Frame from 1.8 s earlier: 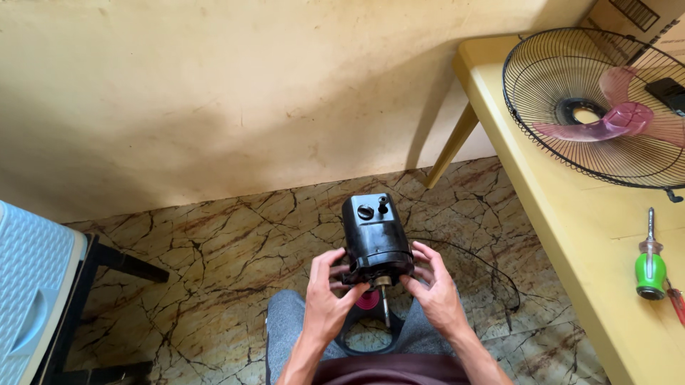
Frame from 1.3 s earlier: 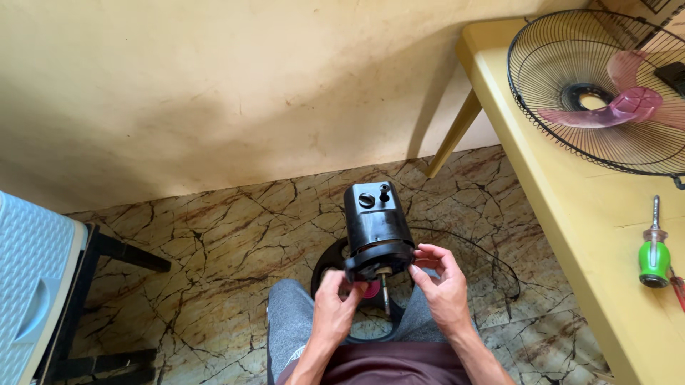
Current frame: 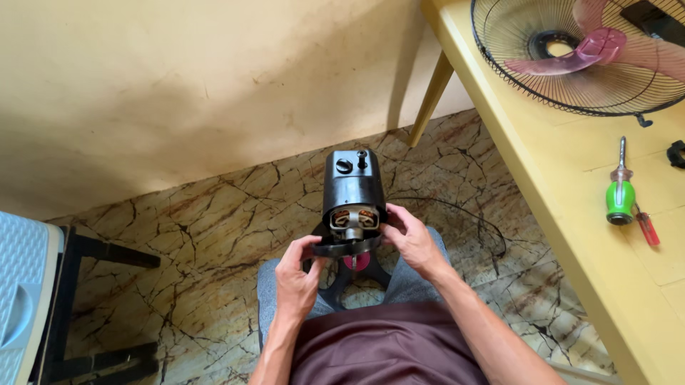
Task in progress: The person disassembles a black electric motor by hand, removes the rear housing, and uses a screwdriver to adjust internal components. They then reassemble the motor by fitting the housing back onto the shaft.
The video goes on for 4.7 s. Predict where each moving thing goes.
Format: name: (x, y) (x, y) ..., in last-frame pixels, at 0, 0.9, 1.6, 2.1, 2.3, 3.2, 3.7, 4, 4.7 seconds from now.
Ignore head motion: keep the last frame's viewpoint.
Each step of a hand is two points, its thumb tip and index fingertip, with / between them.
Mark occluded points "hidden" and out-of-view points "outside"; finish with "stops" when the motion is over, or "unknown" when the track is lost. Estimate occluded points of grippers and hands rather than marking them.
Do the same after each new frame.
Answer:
black fan motor on stand: (353, 186) (356, 187) (351, 180) stops
round black motor cover: (348, 248) (355, 236) (356, 218) stops
left hand: (324, 256)/(318, 240) (331, 241)/(322, 220) (336, 234)/(324, 212) (336, 232)/(316, 205) (335, 232)/(316, 199) (339, 231)/(331, 215) (338, 228)/(338, 223) (339, 230)/(336, 222) (338, 232)/(336, 228)
right hand: (383, 227)/(381, 207) (369, 246)/(367, 239) (385, 225)/(388, 197) (375, 219)/(382, 198) (373, 226)/(382, 197) (371, 229)/(369, 221) (372, 224)/(369, 220) (374, 226)/(372, 223) (376, 227)/(379, 219)

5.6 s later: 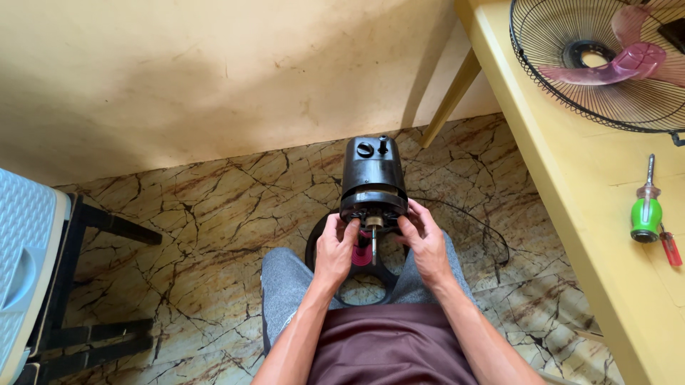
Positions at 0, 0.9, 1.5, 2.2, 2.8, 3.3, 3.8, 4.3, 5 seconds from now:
black fan motor on stand: (372, 168) (371, 153) (376, 156) (358, 141) (338, 105) (336, 101) (333, 101) (342, 114) (357, 163)
round black motor cover: (374, 207) (374, 189) (377, 194) (365, 174) (348, 136) (344, 130) (341, 130) (352, 147) (368, 205)
left hand: (357, 221)/(353, 222) (358, 200)/(361, 195) (360, 205)/(361, 198) (350, 185)/(353, 181) (332, 149)/(341, 157) (327, 142)/(333, 144) (327, 144)/(331, 144) (338, 159)/(338, 155) (357, 217)/(348, 203)
right hand: (402, 218)/(404, 198) (405, 199)/(388, 191) (408, 204)/(378, 200) (396, 179)/(379, 179) (377, 131)/(363, 147) (369, 124)/(363, 145) (366, 124)/(362, 147) (376, 145)/(370, 151) (392, 206)/(389, 201)

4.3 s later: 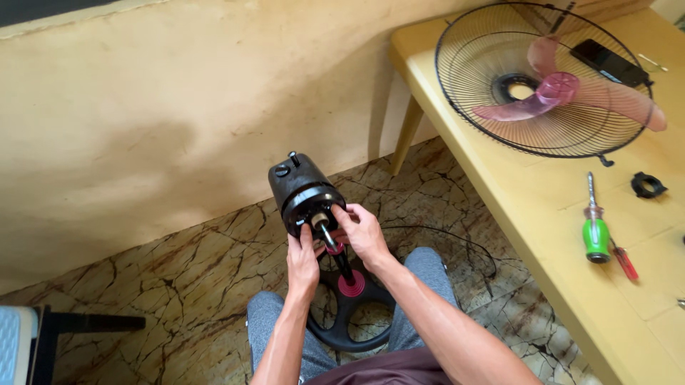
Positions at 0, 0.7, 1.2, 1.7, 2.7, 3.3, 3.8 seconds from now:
black fan motor on stand: (299, 182) (321, 228) (342, 236) (340, 244) stops
round black motor cover: (315, 212) (340, 268) (358, 276) (356, 284) stops
small metal screw: (681, 303) (681, 303) (681, 303) (681, 303) hidden hidden (567, 313)
left hand: (303, 226)/(304, 218) (331, 282)/(322, 265) (344, 295)/(304, 258) (418, 317)/(423, 300) (520, 327)/(525, 298) (497, 319)/(498, 291) (478, 305)/(484, 301)
right hand: (336, 208)/(333, 211) (362, 267)/(360, 259) (391, 269)/(390, 251) (471, 285)/(468, 281) (637, 319)/(655, 297) (631, 325)/(633, 316) (567, 319)/(566, 311)

